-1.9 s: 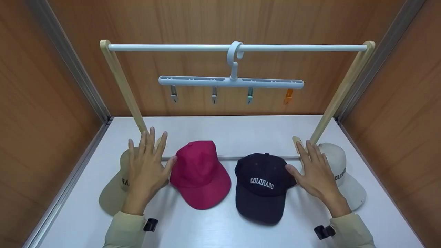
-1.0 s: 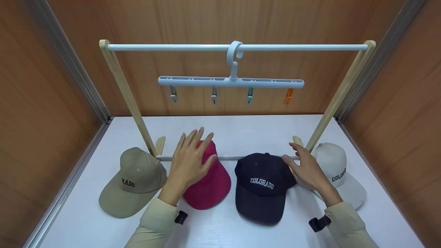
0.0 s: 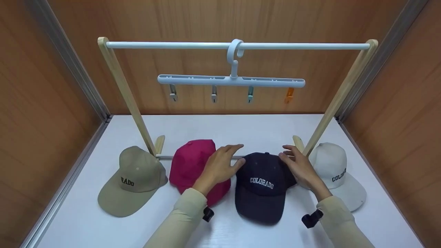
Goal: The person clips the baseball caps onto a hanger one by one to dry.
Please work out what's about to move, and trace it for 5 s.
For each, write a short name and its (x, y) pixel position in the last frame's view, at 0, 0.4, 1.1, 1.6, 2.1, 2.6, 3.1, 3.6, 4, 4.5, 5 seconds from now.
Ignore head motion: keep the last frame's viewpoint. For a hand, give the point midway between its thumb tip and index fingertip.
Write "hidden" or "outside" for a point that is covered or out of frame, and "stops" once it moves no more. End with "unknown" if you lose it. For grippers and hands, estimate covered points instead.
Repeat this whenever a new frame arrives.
navy Colorado baseball cap: (262, 187) (262, 187) (262, 187) (261, 188) (260, 190) (259, 190) (259, 191) (259, 192) (262, 189) (266, 179) (270, 167)
left hand: (241, 153) (244, 153) (245, 152) (248, 152) (249, 153) (251, 154) (251, 155) (251, 157) (254, 156) (259, 150) (264, 143)
right hand: (278, 150) (277, 151) (274, 155) (272, 157) (271, 158) (271, 157) (270, 157) (270, 158) (272, 155) (278, 150) (284, 144)

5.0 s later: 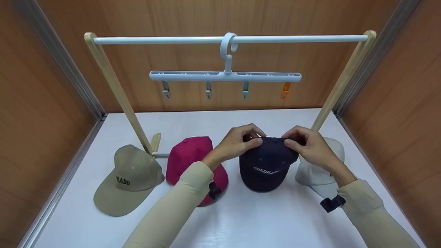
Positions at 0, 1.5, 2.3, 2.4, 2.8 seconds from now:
navy Colorado baseball cap: (267, 163) (278, 137) (286, 131) stops
left hand: (260, 139) (274, 114) (276, 101) (277, 99) (283, 89)
right hand: (281, 140) (296, 116) (298, 106) stops

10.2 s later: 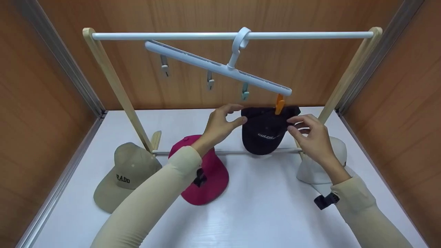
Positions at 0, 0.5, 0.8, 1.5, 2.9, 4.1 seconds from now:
left hand: (241, 113) (215, 120) (202, 124) (185, 131) (177, 142) (183, 140)
right hand: (286, 125) (277, 132) (271, 136) (257, 141) (244, 143) (241, 144)

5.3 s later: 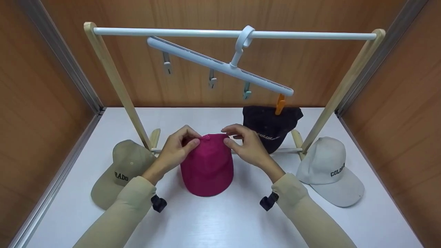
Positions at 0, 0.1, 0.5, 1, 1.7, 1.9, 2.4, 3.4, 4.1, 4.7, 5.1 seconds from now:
crimson baseball cap: (207, 165) (207, 165) (208, 164) (209, 164) (212, 161) (213, 159) (215, 157) (224, 150) (226, 145) (226, 142) (226, 141)
left hand: (196, 140) (198, 140) (200, 140) (201, 139) (203, 138) (203, 136) (206, 133) (217, 125) (220, 118) (222, 113) (224, 110)
right hand: (219, 136) (218, 136) (215, 137) (215, 138) (219, 137) (220, 136) (223, 133) (235, 126) (238, 120) (243, 117) (245, 115)

